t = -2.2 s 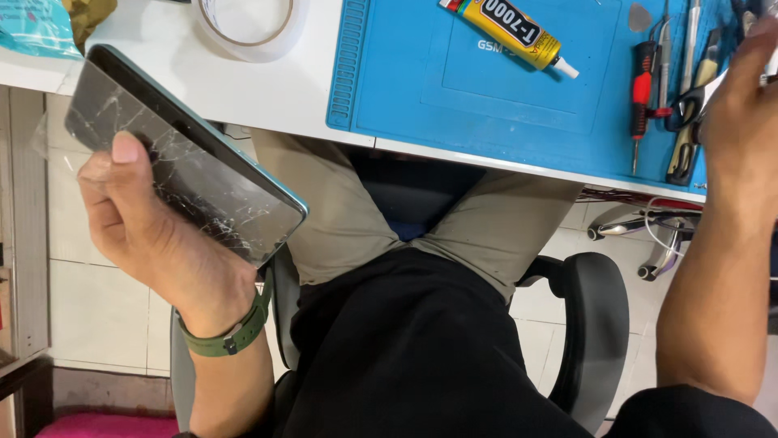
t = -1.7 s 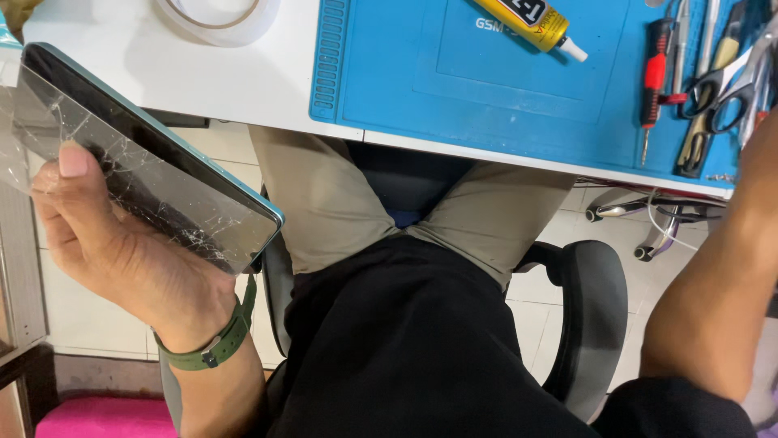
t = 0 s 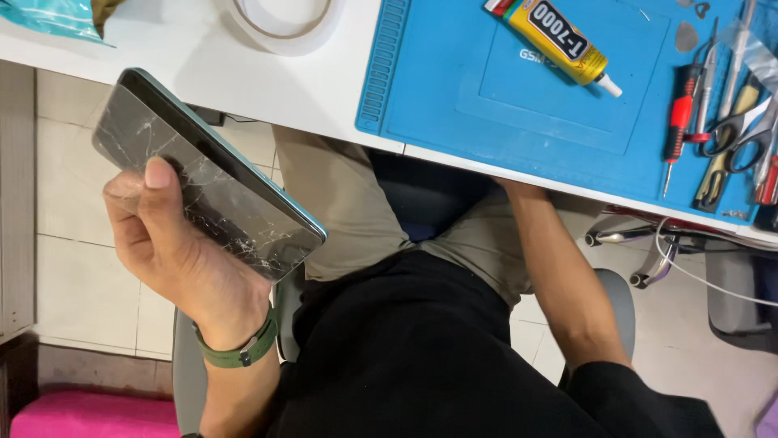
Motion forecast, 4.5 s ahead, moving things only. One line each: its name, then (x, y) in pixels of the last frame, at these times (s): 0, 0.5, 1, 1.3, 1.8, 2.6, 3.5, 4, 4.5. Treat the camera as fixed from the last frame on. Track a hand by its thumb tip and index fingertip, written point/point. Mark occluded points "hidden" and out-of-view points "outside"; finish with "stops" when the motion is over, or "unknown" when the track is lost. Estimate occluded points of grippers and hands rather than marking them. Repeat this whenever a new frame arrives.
smartphone with teal edges: (213, 173) (234, 171) (251, 182) (265, 240) (161, 254) (226, 220) (493, 127) stops
cracked clear screen protector: (204, 186) (224, 186) (235, 197) (245, 255) (215, 186) hidden hidden hidden hidden
left hand: (153, 174)/(164, 216) (178, 171)/(185, 214) (213, 189)/(204, 203) (226, 243)/(219, 269) (70, 301)/(107, 273) (19, 299)/(43, 235) (575, 147)/(592, 111) (579, 126)/(568, 101) (323, 177)/(298, 173)
right hand: (546, 115)/(518, 92) (543, 130)/(547, 117) (397, 249)/(392, 249) (299, 264)/(291, 244) (236, 170)/(236, 168) (291, 232)/(275, 198) (641, 195)/(665, 165) unknown

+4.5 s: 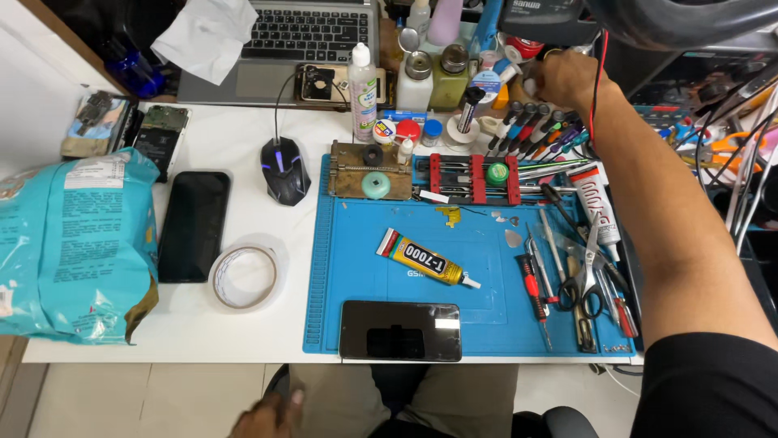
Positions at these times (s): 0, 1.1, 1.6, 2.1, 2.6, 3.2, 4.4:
small crumpled white tissue: hidden (518, 121) (411, 64) (411, 70) (412, 69) (411, 67) (382, 329)
left hand: (293, 386)/(273, 383) (326, 349)/(298, 331) (326, 346)/(313, 334) (327, 343)/(312, 332) (329, 344)/(302, 331) (331, 351)/(302, 341) (385, 339)/(388, 331)
right hand: (534, 90)/(544, 88) (542, 123)/(540, 116) (427, 60)/(406, 58) (428, 66)/(409, 63) (426, 63)/(406, 61) (429, 61)/(410, 59) outside/(478, 324)

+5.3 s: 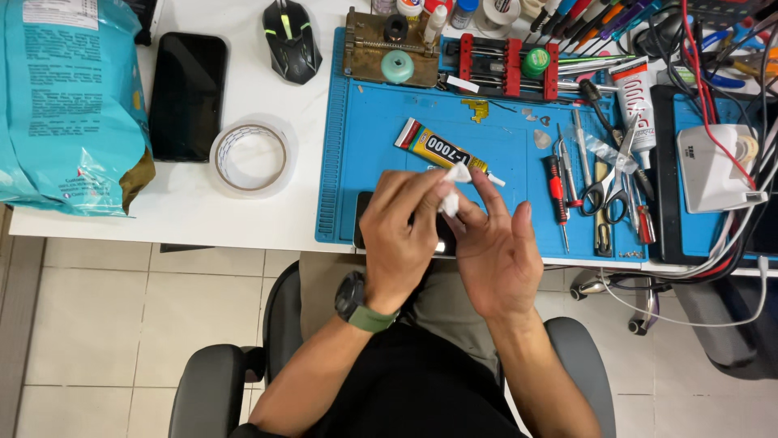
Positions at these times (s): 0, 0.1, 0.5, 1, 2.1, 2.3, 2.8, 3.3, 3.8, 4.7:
small crumpled white tissue: (453, 187) (428, 166) (432, 173) (433, 171) (453, 184) (455, 193) (426, 183) (442, 222) (401, 202) hidden
left hand: (441, 185)/(445, 175) (426, 168)/(425, 161) (430, 180)/(433, 164) (424, 176)/(436, 160) (450, 184)/(455, 181) (454, 194)/(459, 186) (426, 187)/(430, 189) (437, 230)/(445, 207) (403, 206)/(412, 196) (199, 181)/(234, 151)
right hand: (531, 217)/(473, 178) (537, 214)/(472, 177) (540, 218)/(473, 178) (553, 232)/(495, 178) (527, 239)/(492, 181) (523, 244)/(499, 180) (510, 263)/(472, 199) (435, 245)/(461, 221) (475, 252)/(491, 189) (441, 359)/(429, 337)

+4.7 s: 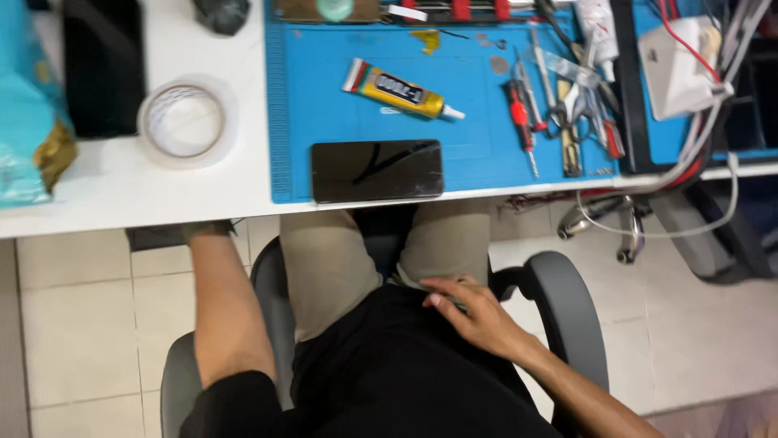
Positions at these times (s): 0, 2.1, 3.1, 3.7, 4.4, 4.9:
smartphone with teal edges: (377, 170) (377, 170) (377, 170) (377, 170) (400, 164) (343, 167)
crumpled white tissue: hidden hidden (407, 225) (441, 204) hidden hidden
left hand: (170, 149)/(202, 114) (467, 272)/(478, 254) (404, 226)/(402, 225) (399, 212)/(412, 189) (392, 219)/(346, 132) (305, 143)/(339, 107)

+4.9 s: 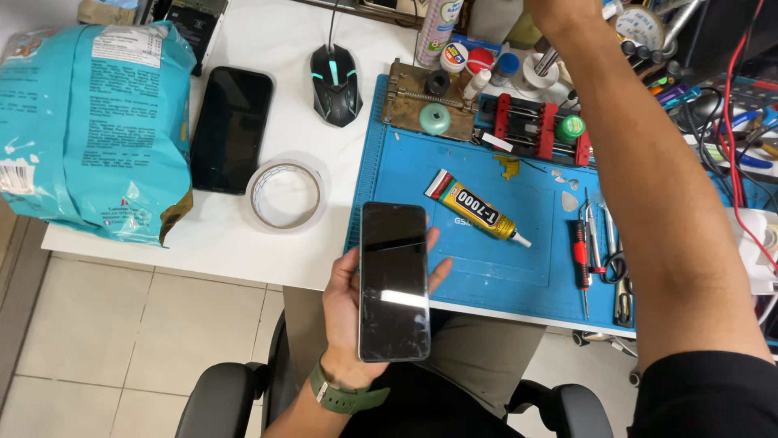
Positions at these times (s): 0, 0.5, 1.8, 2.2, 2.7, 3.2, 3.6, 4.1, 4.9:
smartphone with teal edges: (394, 282) (403, 292) (453, 351) (465, 353) (462, 356) (447, 341) (446, 335) (449, 349) (452, 357)
crumpled white tissue: hidden hidden (483, 297) (462, 319) (460, 323) (479, 303) outside outside outside
left hand: (363, 252)/(400, 224) (356, 266)/(430, 251) (363, 310)/(461, 303) (363, 323)/(465, 292) (356, 319)/(460, 295) (362, 319)/(441, 315) (395, 374)/(429, 282) (400, 399)/(435, 275) (364, 345)/(442, 295)

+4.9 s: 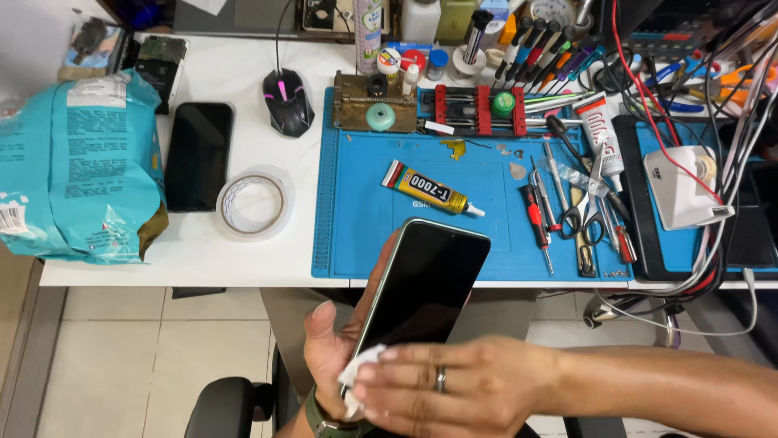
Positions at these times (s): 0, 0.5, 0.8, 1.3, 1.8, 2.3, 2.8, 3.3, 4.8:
smartphone with teal edges: (416, 313) (420, 313) (416, 311) (416, 307) (432, 357) (425, 289) (409, 297) (391, 268) (408, 279)
crumpled white tissue: (360, 375) (390, 244) (400, 231) (375, 332) (457, 245) (351, 353) (400, 236) (381, 286) (381, 240)
left hand: (328, 309)/(398, 258) (327, 295)/(403, 253) (321, 298)/(393, 277) (330, 326)/(399, 249) (357, 365)/(432, 290) (340, 264)/(422, 248) (351, 265)/(424, 244) (352, 276)/(399, 242) (335, 254)/(385, 243)
right hand: (424, 417)/(371, 389) (429, 317)/(391, 301) (427, 313)/(396, 292) (437, 402)/(388, 381) (464, 347)/(441, 326) (432, 387)/(362, 369) (435, 292)/(401, 283) (435, 342)/(391, 335) (427, 277)/(388, 277)

